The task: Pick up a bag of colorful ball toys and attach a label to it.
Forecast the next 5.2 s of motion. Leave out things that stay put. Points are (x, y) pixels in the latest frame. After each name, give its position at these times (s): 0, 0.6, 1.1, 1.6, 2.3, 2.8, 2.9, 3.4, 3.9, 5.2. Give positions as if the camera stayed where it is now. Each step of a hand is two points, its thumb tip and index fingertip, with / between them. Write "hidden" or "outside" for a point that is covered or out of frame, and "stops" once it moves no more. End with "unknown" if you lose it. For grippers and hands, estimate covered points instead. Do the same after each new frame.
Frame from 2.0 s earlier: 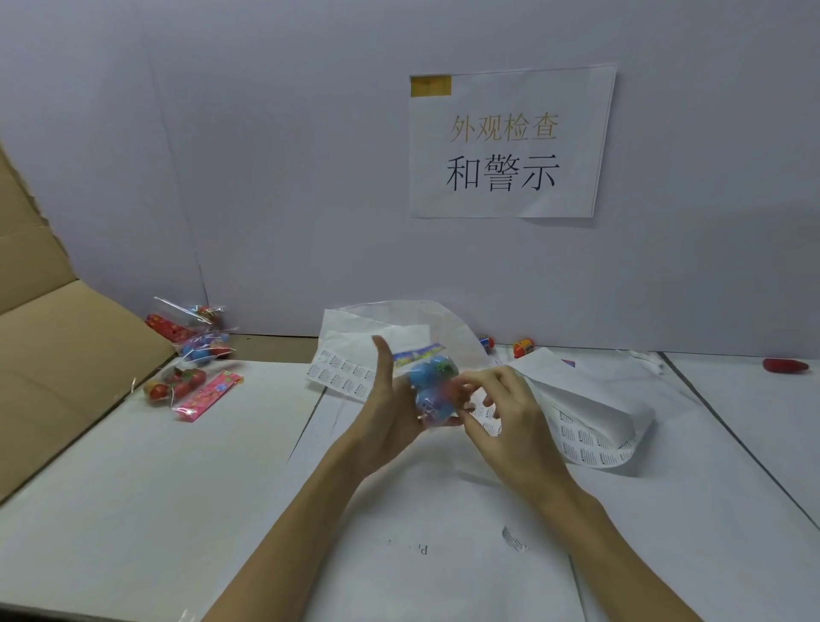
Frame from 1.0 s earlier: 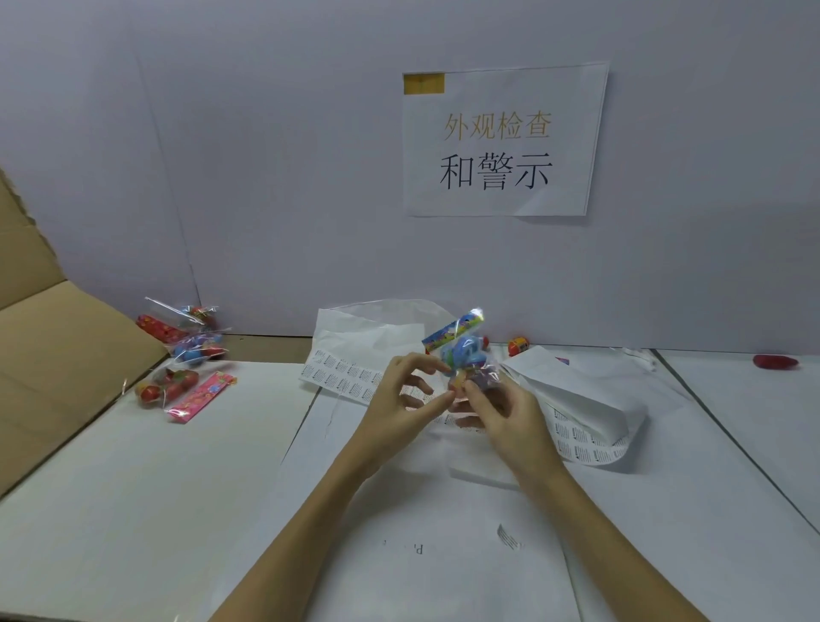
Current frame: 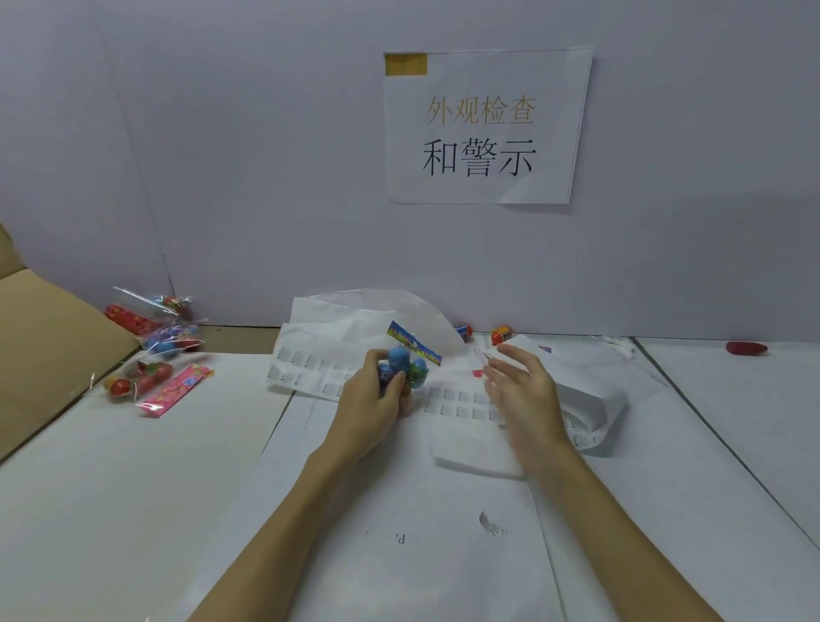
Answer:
bag of ball toys with blue header: (407, 360) (381, 356) (426, 346) (419, 345) (432, 343) (432, 363) (432, 363) (432, 364) (416, 338) (439, 319)
long white strip of label stickers: (451, 401) (432, 402) (453, 404) (466, 394) (459, 411) (461, 414) (461, 414) (461, 413) (453, 408) (448, 422)
left hand: (398, 372)/(397, 357) (376, 369)/(367, 340) (428, 371)/(441, 370) (440, 366)/(437, 376) (423, 394)/(445, 360) (448, 388)/(450, 392) (446, 387)/(448, 392) (445, 386)/(447, 389) (429, 360)/(434, 357) (439, 342)/(445, 311)
right hand: (497, 383)/(497, 349) (491, 394)/(510, 382) (475, 393)/(471, 362) (520, 379)/(510, 342) (478, 391)/(473, 379) (478, 390)/(462, 384) (490, 389)/(470, 389) (482, 392)/(467, 383) (484, 371)/(484, 361) (470, 352)/(472, 340)

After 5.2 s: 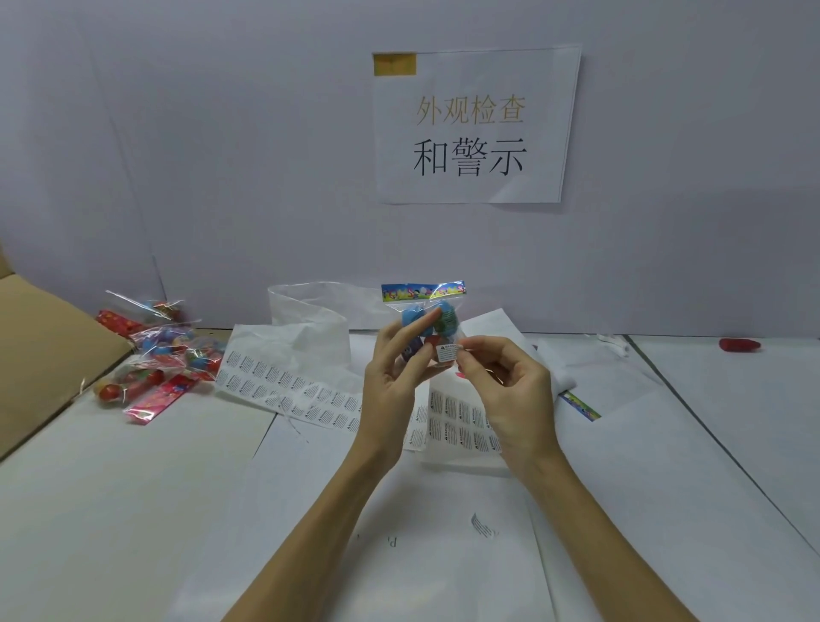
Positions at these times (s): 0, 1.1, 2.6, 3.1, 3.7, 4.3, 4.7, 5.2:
bag of ball toys with blue header: (429, 321) (439, 329) (444, 347) (418, 365) (449, 333) (509, 314) hidden hidden
long white strip of label stickers: (442, 421) (442, 421) (442, 421) (442, 421) (442, 421) (442, 421) (442, 421) (375, 408)
left hand: (429, 343)/(435, 312) (452, 356)/(448, 321) (382, 319)/(389, 337) (407, 337)/(408, 335) (398, 326)/(409, 323) (396, 329)/(407, 312) (389, 339)/(415, 360) (253, 347)/(239, 326)
right hand: (461, 353)/(463, 341) (456, 347)/(459, 341) (476, 351)/(463, 326) (451, 366)/(442, 357) (457, 351)/(436, 356) (544, 317)/(517, 321) (617, 312)/(577, 297) (428, 416)/(415, 423)

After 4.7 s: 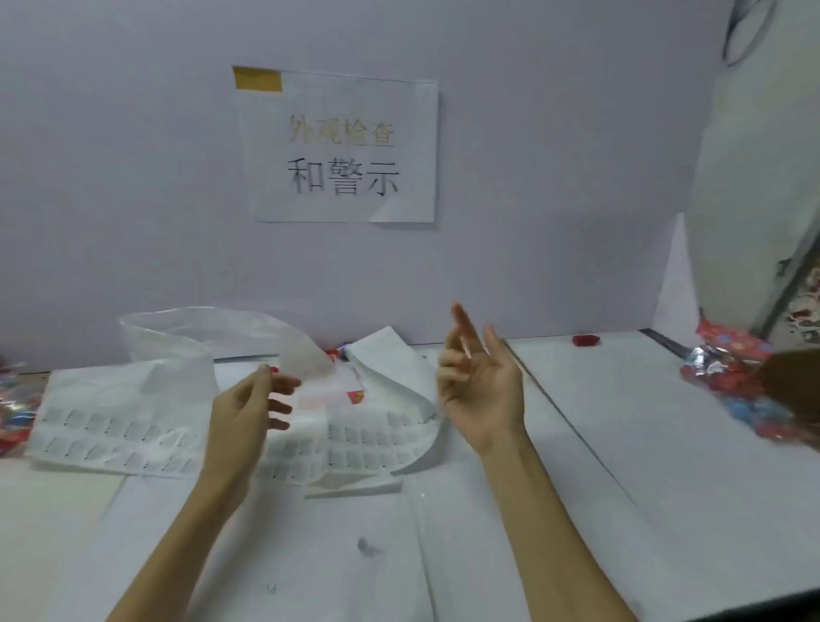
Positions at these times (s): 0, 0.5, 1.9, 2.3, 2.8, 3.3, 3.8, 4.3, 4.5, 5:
bag of red and blue ball toys with red header: (15, 417) (15, 417) (320, 408) (308, 417) (310, 414) (294, 407) (308, 438) (307, 389) (302, 398) (305, 423)
long white strip of label stickers: (320, 446) (245, 445) (250, 465) stops
left hand: (265, 366)/(296, 385) (97, 391)/(75, 367) (329, 436)/(339, 388) (285, 386)/(294, 391) (277, 385)/(286, 384) (258, 372)/(275, 375) (286, 386)/(300, 387) (265, 374)/(283, 371) (274, 372)/(260, 353) (280, 385)/(285, 382)
right hand: (479, 323)/(446, 311) (314, 442)/(300, 452) (344, 382)/(332, 391) (335, 388)/(326, 389) (350, 382)/(328, 391) (320, 410)/(316, 390) (334, 390)/(321, 394) (331, 393)/(318, 375) (323, 407)/(312, 367) (335, 388)/(322, 392)

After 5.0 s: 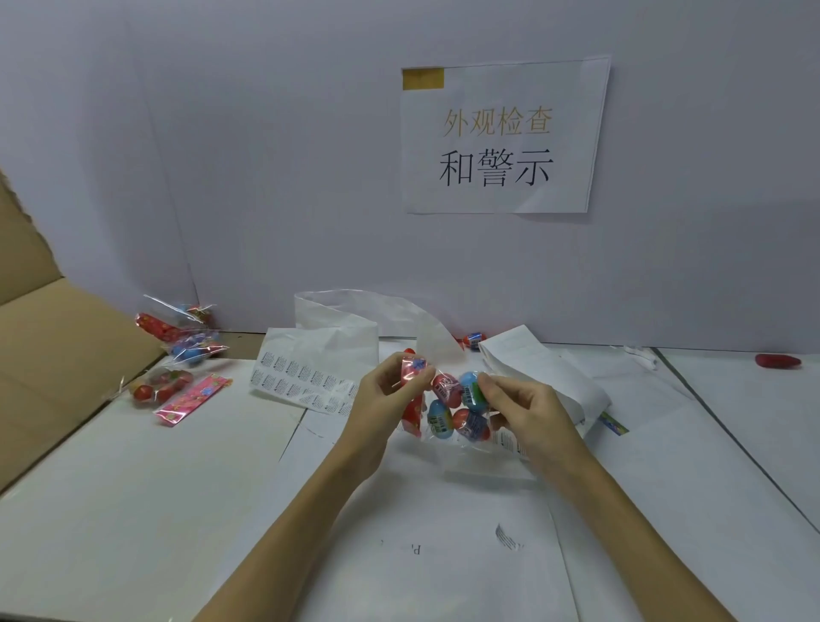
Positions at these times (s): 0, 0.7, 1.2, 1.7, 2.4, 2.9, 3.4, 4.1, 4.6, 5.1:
bag of red and blue ball toys with red header: (448, 404) (439, 411) (431, 404) (444, 373) (465, 362) (470, 377) (412, 362) (424, 359) (437, 350) (456, 366)
long white strip of label stickers: (436, 439) (436, 439) (436, 439) (436, 439) (436, 439) (436, 439) (457, 430) (485, 413) (476, 429) (475, 438)
left hand: (428, 366)/(429, 363) (423, 363)/(424, 373) (411, 358)/(412, 369) (427, 352)/(443, 368) (453, 378)/(455, 349) (450, 380)/(458, 363) (430, 386)/(438, 379) (451, 386)/(445, 383) (445, 392)/(454, 373) (469, 406)/(469, 401)
right hand: (481, 376)/(464, 377) (480, 380)/(464, 386) (444, 414)/(438, 402) (466, 405)/(451, 369) (454, 390)/(452, 368) (445, 407)/(444, 379) (485, 426)/(483, 384) (533, 391)/(514, 369) (504, 406)/(499, 396) (503, 406)/(496, 399)

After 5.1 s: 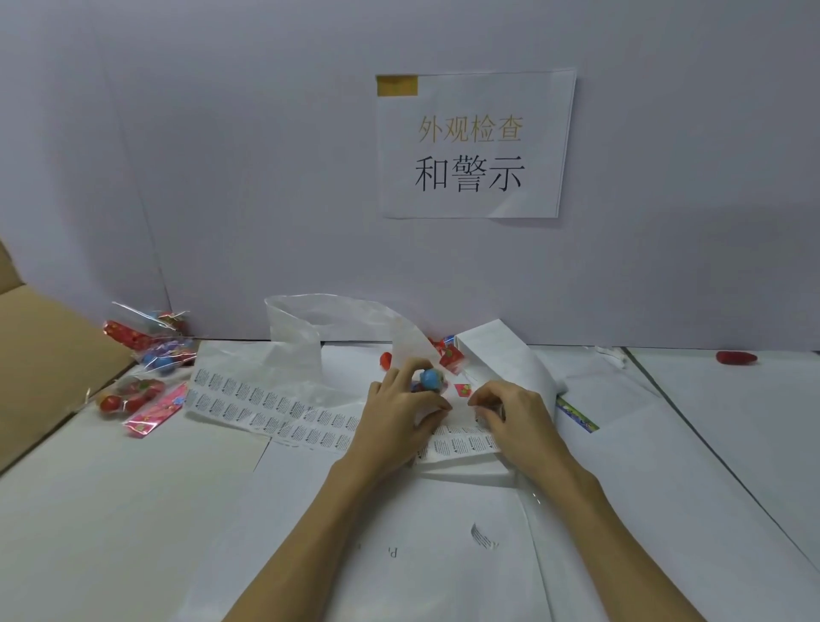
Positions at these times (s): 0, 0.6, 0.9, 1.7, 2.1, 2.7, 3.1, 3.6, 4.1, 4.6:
bag of red and blue ball toys with red header: (433, 369) (430, 371) (404, 345) (431, 350) (432, 350) (436, 348) (433, 369) (417, 402) (421, 402) (420, 370)
long white strip of label stickers: (448, 440) (448, 437) (428, 439) stops
left hand: (446, 409)/(446, 403) (442, 406)/(443, 400) (422, 373)/(427, 356) (433, 387)/(450, 344) (448, 378)/(453, 345) (453, 373)/(451, 338) (449, 364)/(383, 303) (402, 346)/(407, 362) (419, 351)/(395, 345) (407, 366)/(406, 356)
right hand: (480, 407)/(472, 401) (483, 408)/(478, 405) (482, 385)/(479, 378) (463, 378)/(474, 344) (462, 378)/(470, 346) (452, 371)/(445, 377) (455, 383)/(445, 380) (447, 386)/(429, 406) (436, 401)/(440, 395) (470, 368)/(475, 351)

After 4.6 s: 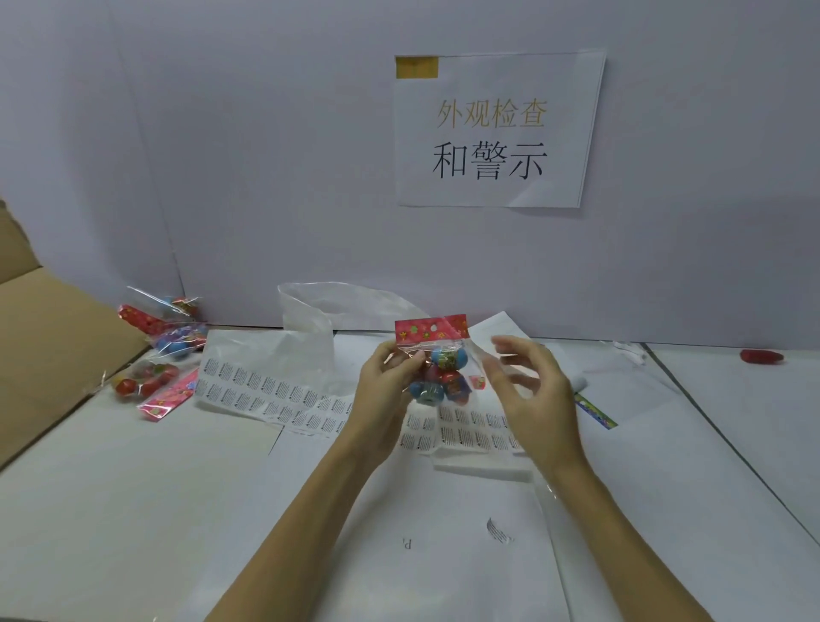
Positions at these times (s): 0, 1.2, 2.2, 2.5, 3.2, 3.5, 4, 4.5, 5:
bag of red and blue ball toys with red header: (436, 362) (435, 364) (455, 350) (447, 357) hidden hidden hidden hidden hidden
bag of red and green ball toys with pink header: (154, 383) (154, 383) (154, 383) (154, 383) (154, 383) (154, 383) (145, 388) (205, 319) (429, 352)
long white strip of label stickers: (442, 428) (442, 428) (442, 428) (442, 428) (442, 428) (404, 422) (375, 419) (391, 417) (436, 418)
left hand: (422, 356)/(422, 347) (428, 343)/(436, 350) (431, 337)/(440, 333) (452, 363)/(454, 337) (398, 341)/(425, 363) (381, 348)/(382, 344) (220, 344)/(207, 350) (233, 307)/(220, 308) (411, 375)/(461, 341)
right hand: (488, 361)/(494, 343) (462, 382)/(460, 374) (469, 375)/(478, 352) (465, 379)/(470, 371) (647, 315)/(597, 299) (441, 421)/(427, 412) (448, 422)/(432, 413) stops

